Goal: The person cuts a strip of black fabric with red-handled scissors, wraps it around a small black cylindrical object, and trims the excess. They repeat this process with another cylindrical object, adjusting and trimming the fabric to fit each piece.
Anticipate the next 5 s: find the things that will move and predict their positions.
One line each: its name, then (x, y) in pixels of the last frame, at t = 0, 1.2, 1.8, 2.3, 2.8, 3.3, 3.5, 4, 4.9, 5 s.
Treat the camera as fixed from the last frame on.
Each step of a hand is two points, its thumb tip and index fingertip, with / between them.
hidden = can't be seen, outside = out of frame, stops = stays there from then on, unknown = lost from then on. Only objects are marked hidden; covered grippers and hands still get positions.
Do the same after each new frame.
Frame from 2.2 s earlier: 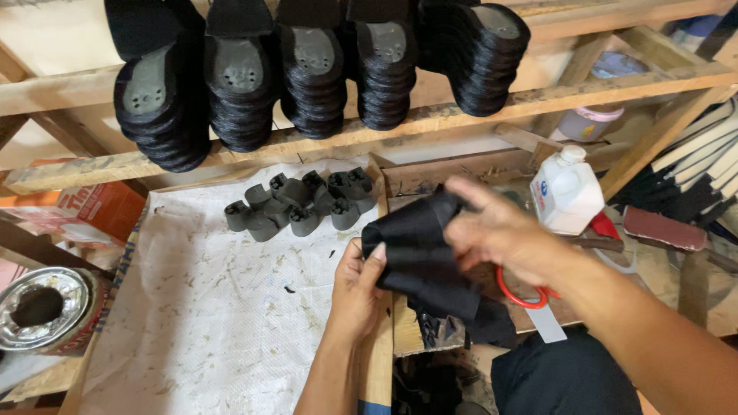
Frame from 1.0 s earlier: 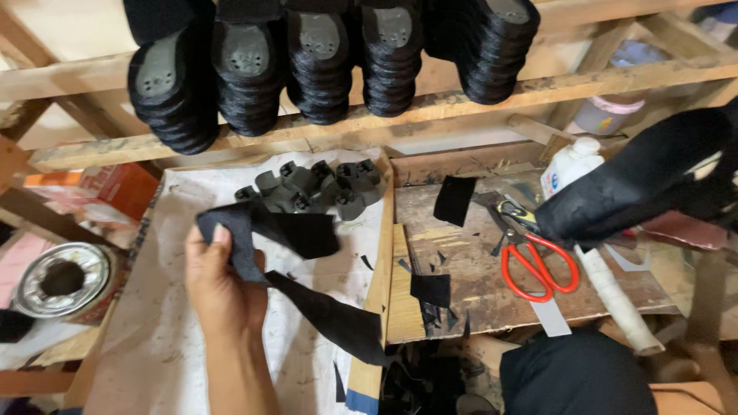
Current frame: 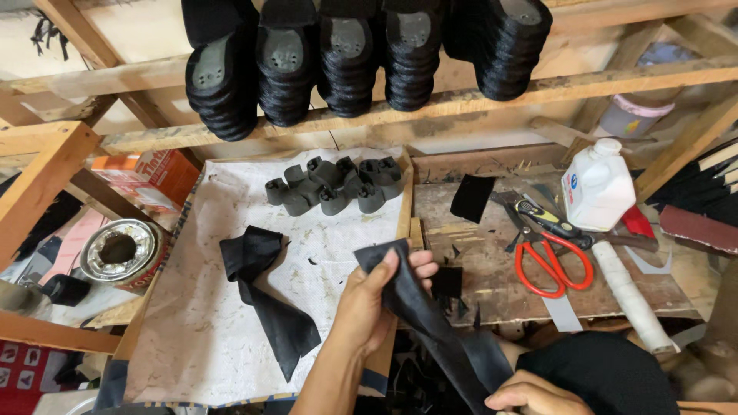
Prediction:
black fabric piece: (436, 329) (448, 327) (449, 348) (444, 315) (437, 307) (444, 314) (454, 321) (467, 333) (477, 352) (476, 351)
red-handled scissors: (542, 250) (542, 250) (542, 250) (542, 250) (530, 254) (562, 341) (550, 376) (538, 371) stops
left hand: (391, 253)/(413, 248) (447, 370)/(455, 295) (438, 339)/(436, 339) (427, 301)/(433, 313) (435, 298)/(440, 301) (443, 311)/(446, 312) (453, 316)/(453, 316) (465, 326)/(465, 324) (480, 343)/(485, 339) (480, 344)/(486, 338)
right hand: (493, 413)/(489, 401) (447, 347)/(445, 294) (473, 323)/(456, 290) (464, 310)/(458, 307) (539, 293)/(548, 265) (551, 373)/(545, 355) (550, 389)/(546, 394) (538, 397)/(528, 397) (537, 405)/(528, 397) (538, 405)/(531, 399)

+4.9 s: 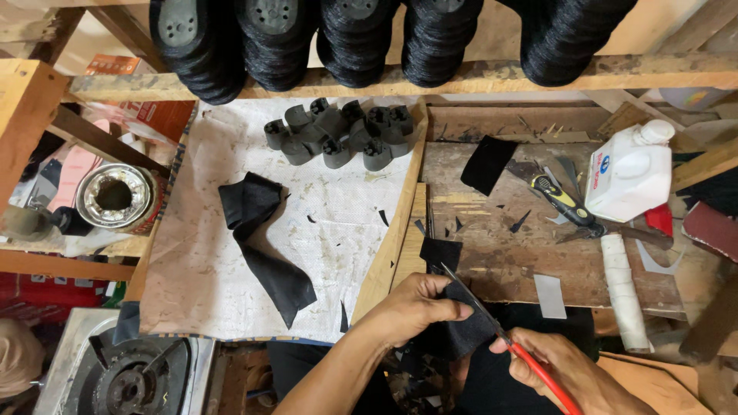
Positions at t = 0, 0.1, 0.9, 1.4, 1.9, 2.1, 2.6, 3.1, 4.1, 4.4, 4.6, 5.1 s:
black fabric piece: (461, 320) (461, 320) (468, 293) (470, 275) (470, 262) (469, 263) (466, 266) (446, 337) (448, 337) (450, 342) (448, 344) (447, 354)
red-handled scissors: (512, 345) (512, 343) (522, 240) stops
small dark cylindrical heel block: (376, 154) (376, 154) (376, 154) (376, 154) (375, 153) (375, 157) (375, 223) (408, 289) (422, 307) (422, 309) (422, 310) (421, 319)
left hand: (466, 314)/(471, 309) (466, 314)/(473, 308) (467, 289)/(469, 288) (464, 267)/(466, 259) (388, 165)/(362, 131) (384, 170)/(363, 144) (373, 233)/(361, 200) (397, 290)/(402, 263) (424, 325)/(420, 282) (438, 333)/(424, 287) (435, 329)/(424, 290) (437, 329)/(425, 297)
right hand: (507, 367)/(501, 356) (509, 366)/(504, 357) (525, 265)/(544, 240) (478, 281)/(474, 271) (485, 237)/(477, 238) (482, 239)/(474, 235) (479, 242)/(477, 241) (445, 317)/(439, 312) (448, 311)/(451, 309) (449, 314)/(452, 312) (450, 316)/(453, 314) (448, 324)/(451, 322)

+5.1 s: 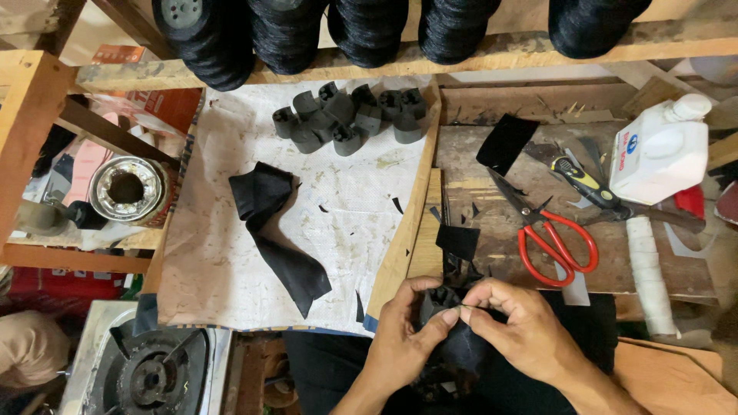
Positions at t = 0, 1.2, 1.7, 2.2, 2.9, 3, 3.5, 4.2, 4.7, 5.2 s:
black fabric piece: (465, 342) (463, 361) (470, 362) (475, 370) (477, 377) (477, 378) (468, 338) (481, 335) (462, 334) (467, 343)
small dark cylindrical heel block: (438, 308) (437, 330) (442, 324) (442, 342) (444, 350) (444, 352) (448, 318) (443, 303) (439, 330) (445, 327)
left hand: (454, 318)/(441, 286) (442, 356)/(445, 308) (455, 356)/(449, 306) (439, 374)/(443, 325) (437, 384)/(445, 332) (437, 387)/(447, 334) (436, 335)/(449, 289) (456, 330)/(441, 274) (431, 366)/(445, 300) (434, 346)/(447, 295)
right hand: (466, 312)/(468, 310) (468, 336)/(472, 331) (468, 341)/(471, 327) (490, 350)/(494, 338) (493, 351)/(495, 344) (490, 352)/(493, 343) (480, 311)/(480, 308) (484, 348)/(483, 328) (488, 331)/(492, 326) (477, 321)/(477, 320)

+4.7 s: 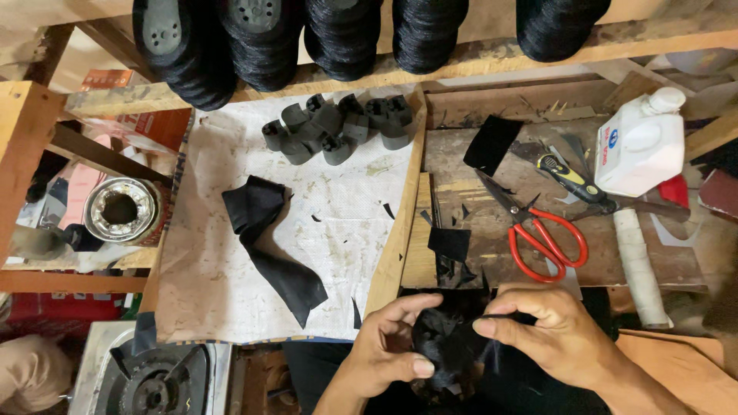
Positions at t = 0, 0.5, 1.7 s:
black fabric piece: (459, 334) (464, 343) (472, 353)
left hand: (429, 368)/(440, 302) (432, 348)/(443, 297) (448, 357)/(440, 301)
right hand: (484, 331)/(489, 325) (473, 320)/(473, 320) (477, 331)/(478, 332)

